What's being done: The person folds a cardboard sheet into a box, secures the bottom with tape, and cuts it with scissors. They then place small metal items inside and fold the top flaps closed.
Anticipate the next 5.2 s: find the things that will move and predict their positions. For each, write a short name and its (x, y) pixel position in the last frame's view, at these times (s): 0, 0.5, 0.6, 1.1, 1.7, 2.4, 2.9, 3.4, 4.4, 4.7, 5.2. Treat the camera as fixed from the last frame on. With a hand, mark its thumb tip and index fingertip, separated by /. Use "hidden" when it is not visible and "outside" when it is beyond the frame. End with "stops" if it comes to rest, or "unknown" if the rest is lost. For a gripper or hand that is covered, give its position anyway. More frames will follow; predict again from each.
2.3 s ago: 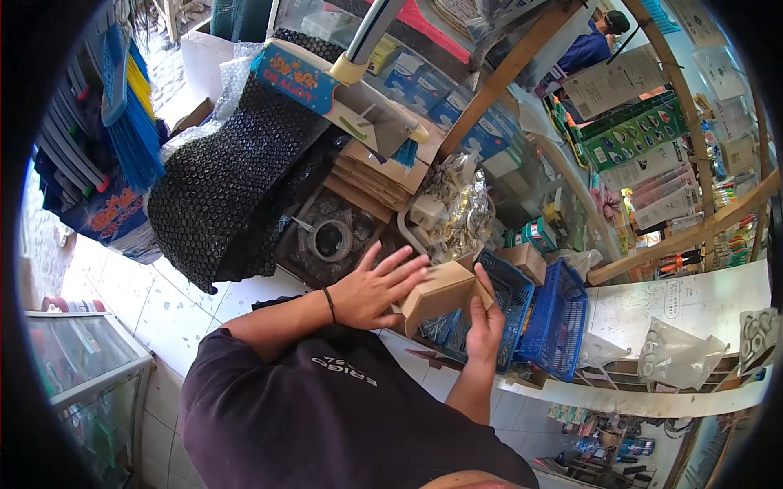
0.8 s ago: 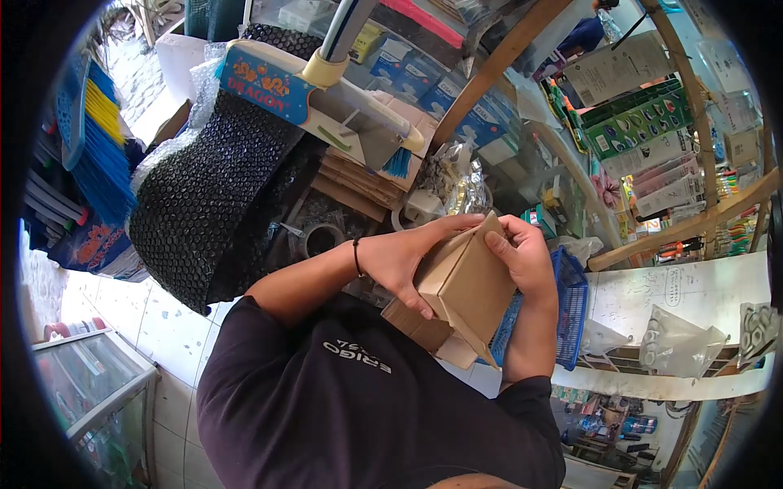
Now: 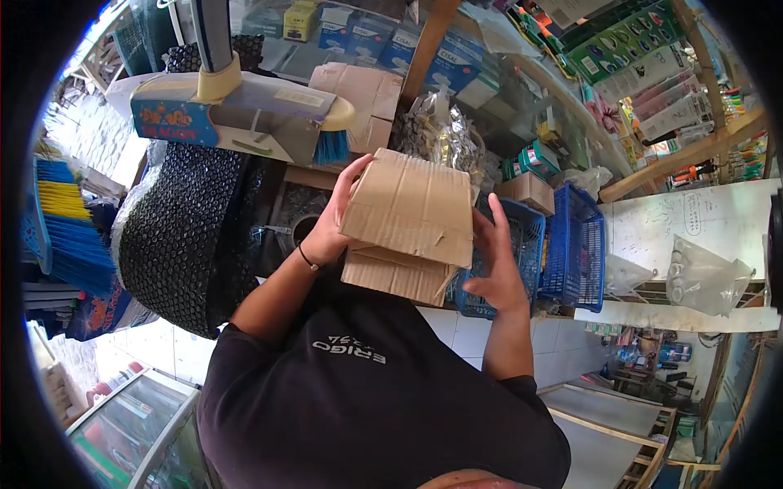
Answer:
small brown cardboard box: (407, 222) (422, 236) (422, 236) (421, 239) (429, 230) (424, 245) (403, 256) (396, 251) (386, 242) (389, 238) (393, 245)
left hand: (377, 234)/(370, 155) (389, 231)/(390, 177) (381, 219)/(391, 179) (381, 214)/(389, 187) (391, 221)/(394, 188) (385, 284)/(395, 204) (373, 230)/(392, 207) (372, 225)/(385, 194) (319, 240)/(330, 234) (324, 269)/(329, 264) (363, 265)/(346, 246)
right hand: (458, 290)/(493, 197) (447, 255)/(468, 201) (449, 254)/(468, 203) (456, 260)/(470, 196) (451, 253)/(476, 201) (428, 287)/(465, 263) (414, 299)/(418, 298) (416, 304)/(436, 253) (395, 277)/(403, 250) (401, 273)/(410, 246) (411, 270)/(422, 246)

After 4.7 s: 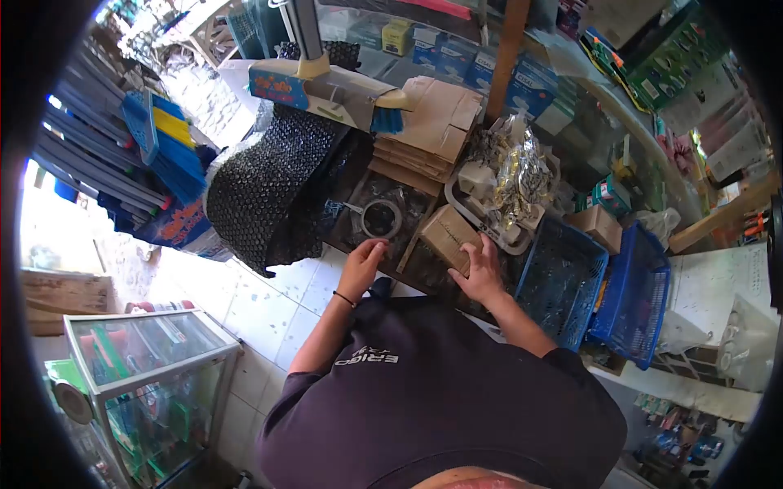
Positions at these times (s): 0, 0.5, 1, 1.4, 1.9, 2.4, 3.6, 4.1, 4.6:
small brown cardboard box: (450, 237) (449, 243) (473, 262) (482, 275) (446, 240) (442, 245) (453, 242) stops
left hand: (381, 243)/(387, 242) (418, 252)/(409, 235) (448, 255)/(430, 216) (459, 262)/(466, 253) (417, 227)/(438, 232) (423, 242)/(433, 247) (398, 269)/(398, 271) (397, 272)/(402, 273) (358, 277)/(363, 276)
right hand: (453, 272)/(465, 246) (460, 268)/(475, 247) (494, 285)/(500, 271) (484, 298)/(498, 286) (455, 269)/(466, 247) (465, 271)/(469, 249) (518, 278)/(521, 273) (424, 284)/(426, 278) (368, 239)/(376, 228)

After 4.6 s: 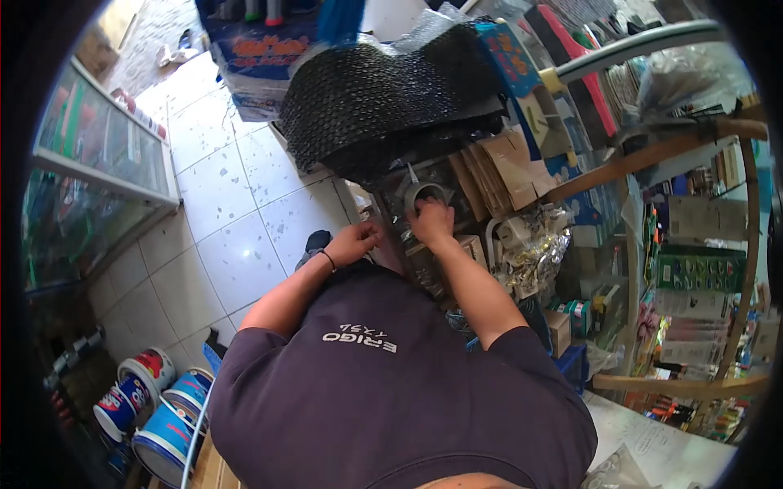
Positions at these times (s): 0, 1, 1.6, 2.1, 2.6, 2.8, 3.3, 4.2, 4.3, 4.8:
roll of clear packing tape: (426, 198) (477, 310) (484, 336) (484, 328) (479, 327) (476, 323) (478, 322) (480, 331) (482, 334) (478, 339)
left hand: (380, 235)/(381, 237) (496, 301)/(503, 297) (507, 326)/(507, 330) (507, 307)/(509, 309) (483, 314)/(491, 303) (487, 318)/(490, 308) (493, 311)/(491, 306) (506, 308)/(502, 306) (510, 314)/(506, 310) (505, 313)/(499, 311)
right hand: (407, 210)/(419, 207) (484, 323)/(475, 310) (480, 340)/(466, 326) (476, 340)/(460, 330) (469, 338)/(457, 329) (457, 333)/(451, 324) (459, 328)/(453, 320) (474, 344)/(470, 335) (496, 334)/(495, 328) (504, 325)/(505, 321)

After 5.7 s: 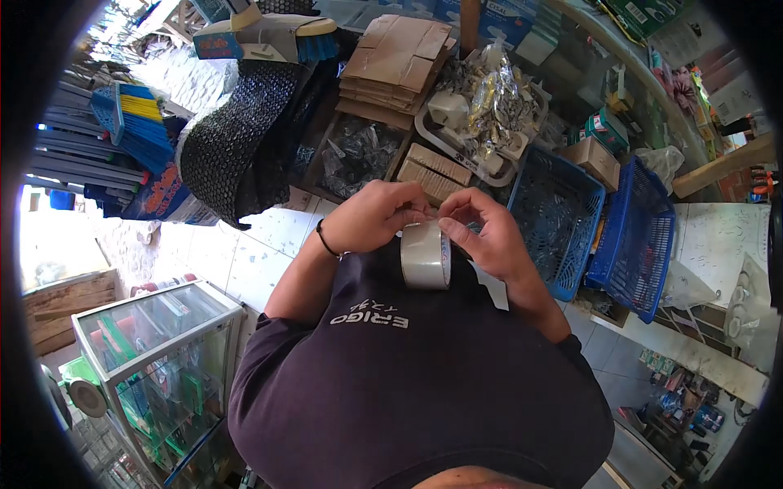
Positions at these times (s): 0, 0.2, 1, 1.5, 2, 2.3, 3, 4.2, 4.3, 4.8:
roll of clear packing tape: (426, 256) (425, 257) (422, 257) (428, 259) (428, 258) (428, 261) (382, 245) (286, 268) (272, 267) (218, 266)
left hand: (422, 217)/(417, 212) (423, 217)/(417, 213) (413, 193)/(410, 198) (425, 201)/(431, 194) (434, 204)/(435, 194) (435, 205)/(432, 198) (369, 198)/(364, 197) (260, 223)/(261, 224) (247, 224)/(250, 224) (198, 225)/(204, 227)
right hand: (440, 225)/(447, 213) (434, 244)/(448, 235) (435, 293)/(431, 276) (435, 201)/(438, 199) (441, 197)/(446, 199) (443, 200)/(445, 204) (383, 253)/(380, 256) (312, 222)/(320, 244) (320, 191)/(326, 195) (351, 174)/(355, 153)

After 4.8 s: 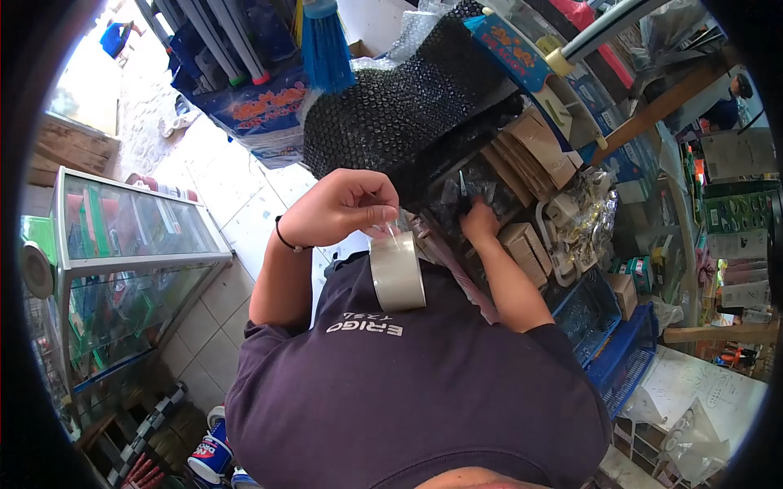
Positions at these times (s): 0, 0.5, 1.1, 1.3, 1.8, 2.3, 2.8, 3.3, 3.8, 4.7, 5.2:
roll of clear packing tape: (398, 271) (425, 279) (536, 323) (547, 330) (569, 324) (571, 318) (570, 323) (574, 321) (575, 320) (574, 324) (571, 326)
black-handled scissors: (465, 196) (482, 247) (566, 312) (571, 320) (585, 320) (601, 317) (595, 315) (598, 312) (600, 310) (601, 326) (594, 312)
left hand: (396, 212)/(392, 215) (435, 221)/(429, 223) (563, 282)/(555, 278) (572, 296)/(564, 290) (589, 296)/(583, 290) (592, 290)/(586, 287) (593, 296)/(586, 291) stops
right hand: (463, 216)/(474, 198) (467, 273)/(468, 248) (540, 334)/(554, 302) (547, 342)/(557, 313) (568, 347)/(580, 316) (603, 342)/(600, 314) (598, 339)/(594, 312) (605, 330)/(598, 309) (607, 334)/(599, 308) (605, 349)/(597, 319) (599, 335)/(592, 308)

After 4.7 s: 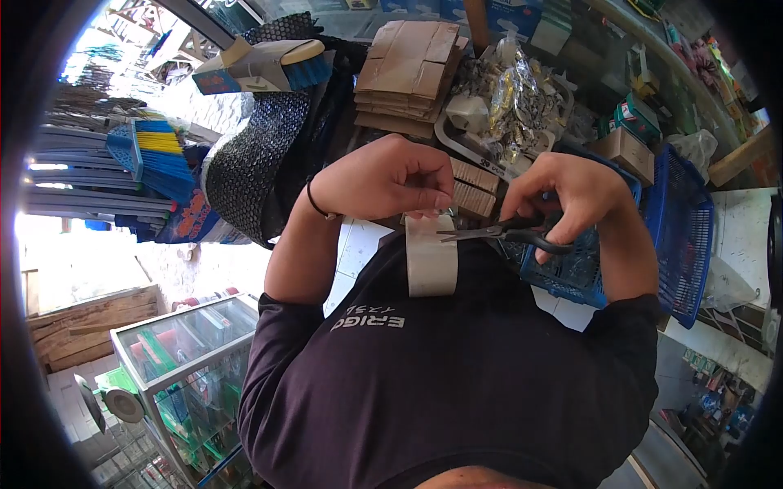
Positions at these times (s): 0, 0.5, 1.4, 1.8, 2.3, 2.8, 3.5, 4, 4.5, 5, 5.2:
roll of clear packing tape: (432, 257) (436, 260) (438, 259) (437, 258) (428, 258) (430, 254) (422, 251) (413, 255) (397, 261) (356, 280) (353, 285)
black-handled scissors: (505, 233) (500, 216) (474, 212) (499, 218) (546, 192) (573, 179) (545, 167) (518, 162) (428, 173) (350, 174) (348, 177)
left hand: (450, 205)/(443, 201) (455, 205)/(451, 201) (455, 201)/(448, 198) (441, 166)/(448, 200) (393, 182)/(421, 211) (396, 195)/(430, 219) (384, 222)/(436, 206) (378, 228)/(430, 203) (349, 236)/(401, 202) (300, 269)/(345, 226) (294, 276)/(340, 234)
right hand: (546, 262)/(514, 223) (541, 242)/(508, 209) (516, 226)/(488, 206) (534, 242)/(499, 214) (576, 228)/(542, 191) (600, 221)/(564, 178) (561, 201)/(538, 167) (527, 193)/(513, 162) (450, 182)/(433, 164) (366, 182)/(361, 175) (366, 184)/(368, 179)

